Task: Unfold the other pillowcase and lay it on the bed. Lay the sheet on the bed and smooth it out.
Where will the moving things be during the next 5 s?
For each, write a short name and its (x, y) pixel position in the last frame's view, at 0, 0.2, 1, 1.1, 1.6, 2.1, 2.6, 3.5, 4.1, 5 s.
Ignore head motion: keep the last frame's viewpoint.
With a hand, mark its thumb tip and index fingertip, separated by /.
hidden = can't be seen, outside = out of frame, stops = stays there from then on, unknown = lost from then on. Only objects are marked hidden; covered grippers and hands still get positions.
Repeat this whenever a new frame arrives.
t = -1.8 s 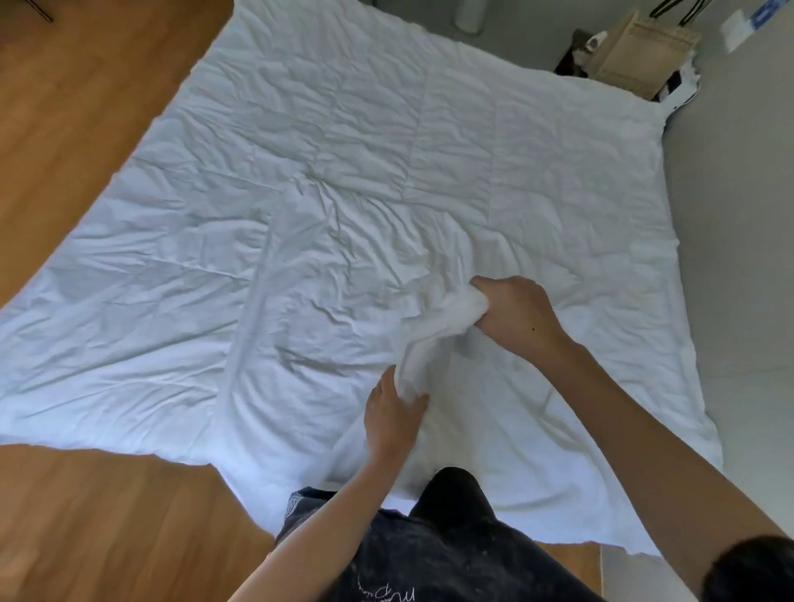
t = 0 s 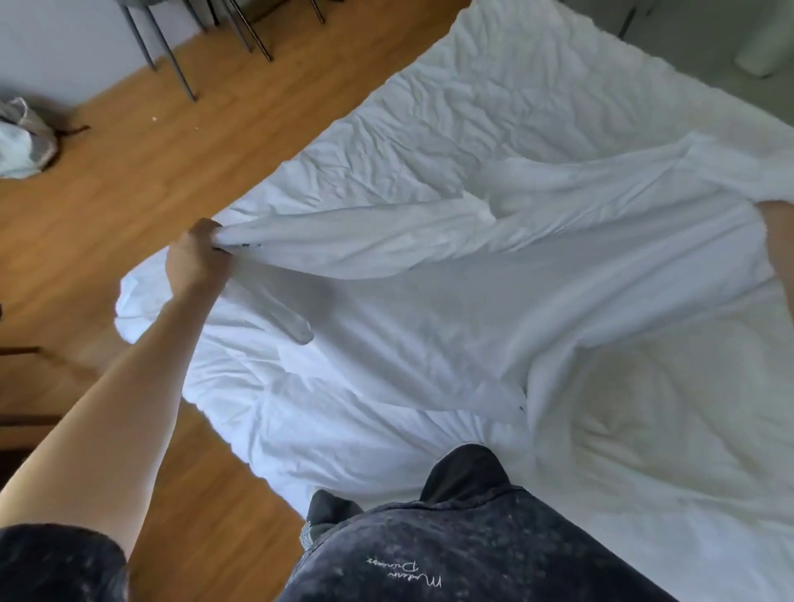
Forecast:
white sheet (duvet cover): hidden hidden (577, 242) (598, 255) (524, 319) (524, 319) (524, 319) (569, 538) (590, 569) outside

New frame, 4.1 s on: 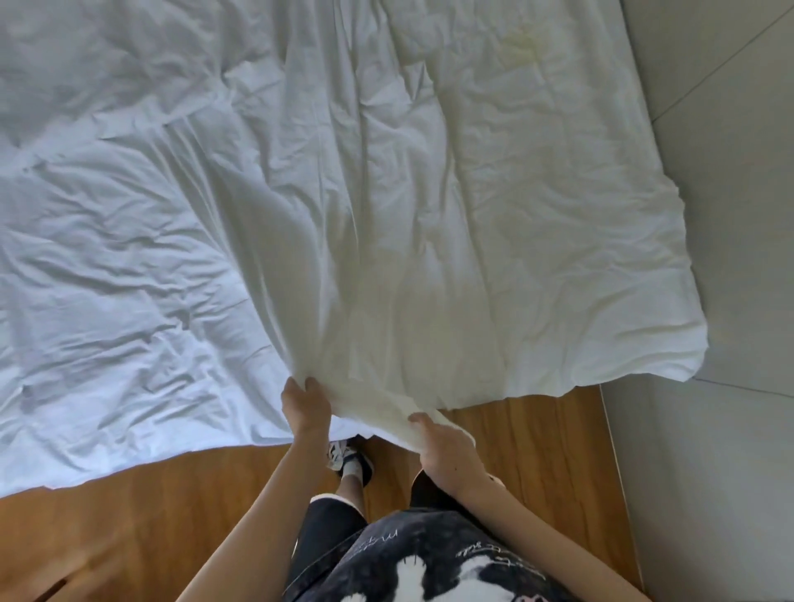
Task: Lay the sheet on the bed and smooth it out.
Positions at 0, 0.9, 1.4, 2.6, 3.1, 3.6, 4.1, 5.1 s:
white sheet (duvet cover): (273, 236) (80, 272) outside outside outside outside outside outside
left hand: (306, 383)/(310, 381) (246, 449)/(224, 421) (51, 481)/(79, 474) outside outside outside outside outside
right hand: (426, 442)/(408, 413) (197, 361)/(184, 369) outside outside outside outside outside outside

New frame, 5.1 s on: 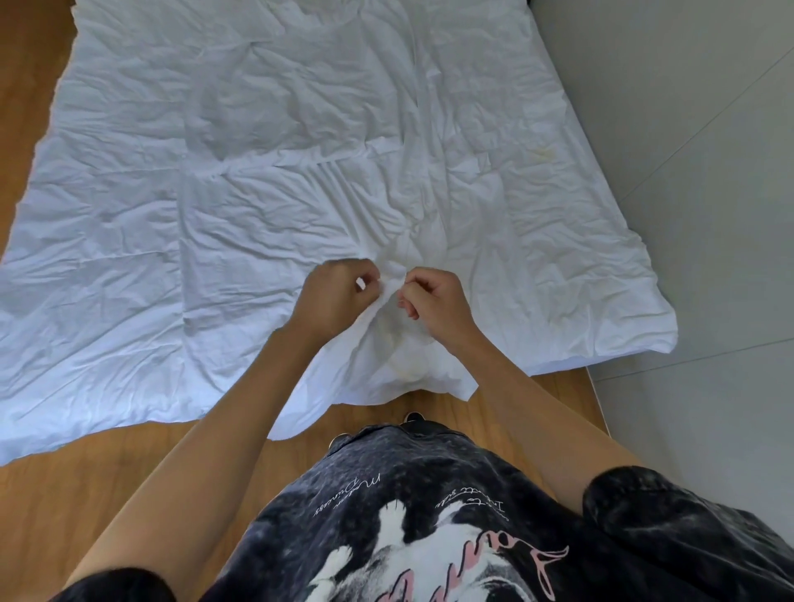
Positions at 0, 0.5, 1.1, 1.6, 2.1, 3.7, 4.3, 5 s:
white sheet (duvet cover): (335, 211) (330, 214) (327, 214) (326, 216) (322, 221) (319, 215) (118, 245) (15, 207)
left hand: (373, 283)/(374, 286) (334, 277)/(326, 273) (317, 303)/(312, 314) (280, 306)/(283, 313) (262, 323)/(263, 318) (264, 353)/(274, 350) outside outside
right hand: (412, 292)/(412, 307) (409, 152)/(405, 156) (380, 108)/(371, 112) (424, 108)/(414, 112) (442, 142)/(434, 146) (328, 310)/(351, 322) (124, 302)/(144, 304) outside

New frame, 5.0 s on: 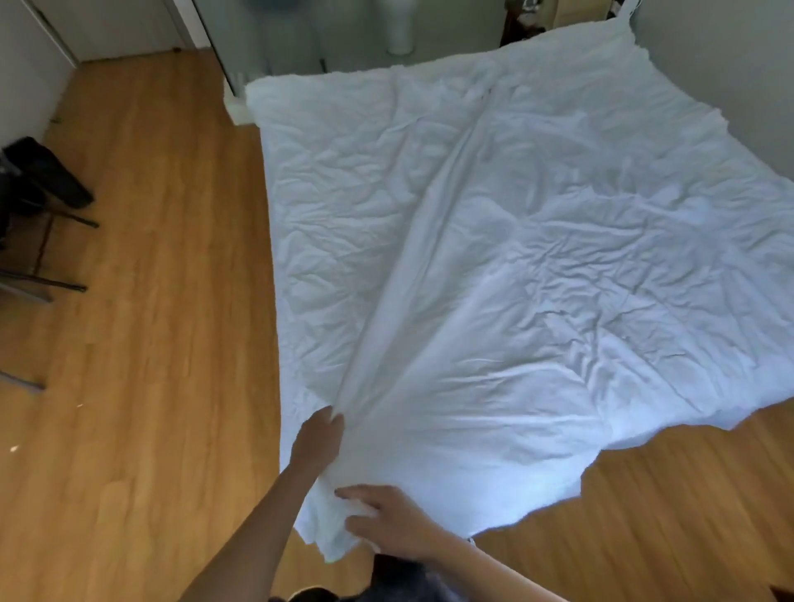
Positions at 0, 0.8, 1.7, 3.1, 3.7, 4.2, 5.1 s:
white sheet (duvet cover): (521, 304) (326, 296) (372, 256) (297, 123) (361, 132) (366, 97) (348, 71)
left hand: (337, 415)/(342, 425) (149, 431)/(156, 439) (252, 292)/(265, 276) (216, 104)/(227, 109) (272, 142)/(280, 150) (246, 95)/(243, 90) (292, 76)/(299, 88)
right hand: (349, 521)/(326, 505) (224, 370)/(241, 357) (191, 348)/(203, 348) (219, 137)/(233, 130) (225, 125)/(222, 127) (330, 110)/(329, 132) (242, 59)/(249, 53)

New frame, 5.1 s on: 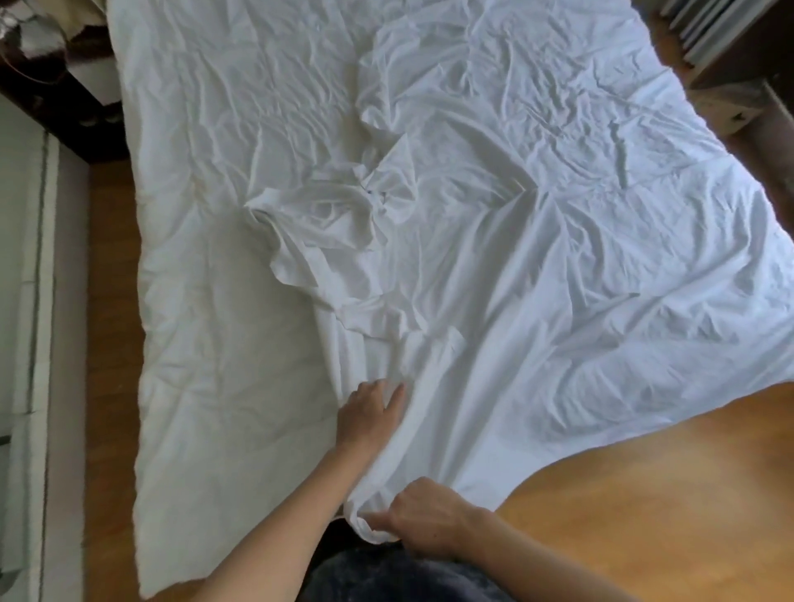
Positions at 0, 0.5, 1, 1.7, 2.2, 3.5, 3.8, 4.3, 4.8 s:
white sheet (duvet cover): (509, 248) (527, 259) (515, 277) (502, 268) (535, 273) (564, 274) (564, 283) (654, 287) outside
left hand: (406, 391)/(386, 388) (395, 472)/(404, 457) (437, 530)/(436, 534) (358, 367)/(379, 387) (421, 382)/(418, 373) (416, 305)/(402, 302) (393, 394)/(403, 373) (510, 415)/(506, 427) (768, 400)/(742, 384)
right hand: (399, 508)/(355, 501) (453, 400)/(443, 423) (421, 421)/(421, 442) (429, 473)/(422, 465) (485, 447)/(455, 475) (739, 524)/(720, 505) (691, 549)/(688, 550) outside outside

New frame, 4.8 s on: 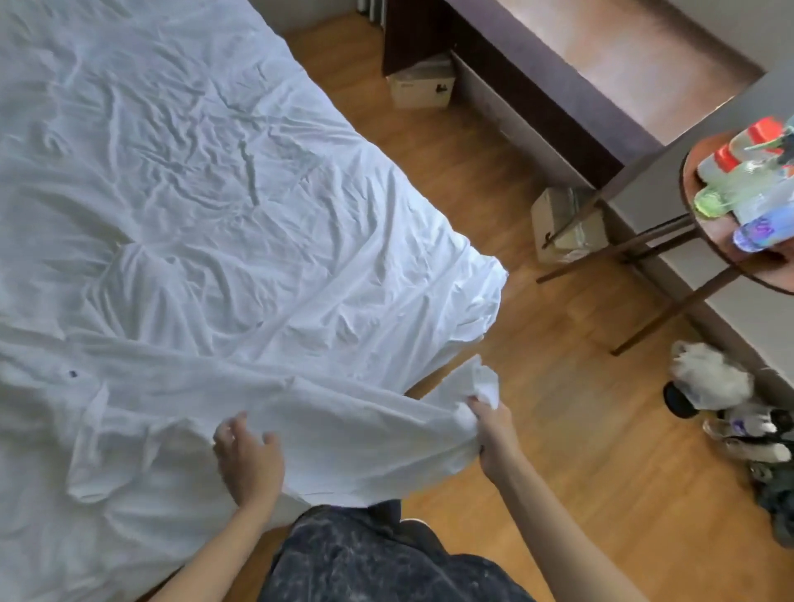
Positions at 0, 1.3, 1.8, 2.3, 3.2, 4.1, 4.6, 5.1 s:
white sheet (duvet cover): (248, 304) (344, 217) (325, 194) (295, 206) (288, 124) (191, 61) (259, 100) (300, 95)
white quilted duvet: (50, 546) (50, 546) (50, 546) (50, 546) (50, 546) (50, 546) (364, 193) (379, 181)
left hand: (265, 437)/(250, 424) (471, 330)/(452, 336) (453, 295)/(428, 305) (408, 254)/(391, 265) (404, 237)/(386, 248) (357, 139)/(346, 147) (395, 172)/(380, 174) (432, 211)/(418, 199)
right hand: (466, 396)/(461, 394) (523, 200)/(518, 210) (478, 174)/(469, 183) (353, 153)/(339, 148) (295, 53)/(300, 55) (198, 20)/(179, 14) (378, 169)/(387, 171) (432, 171)/(437, 175)

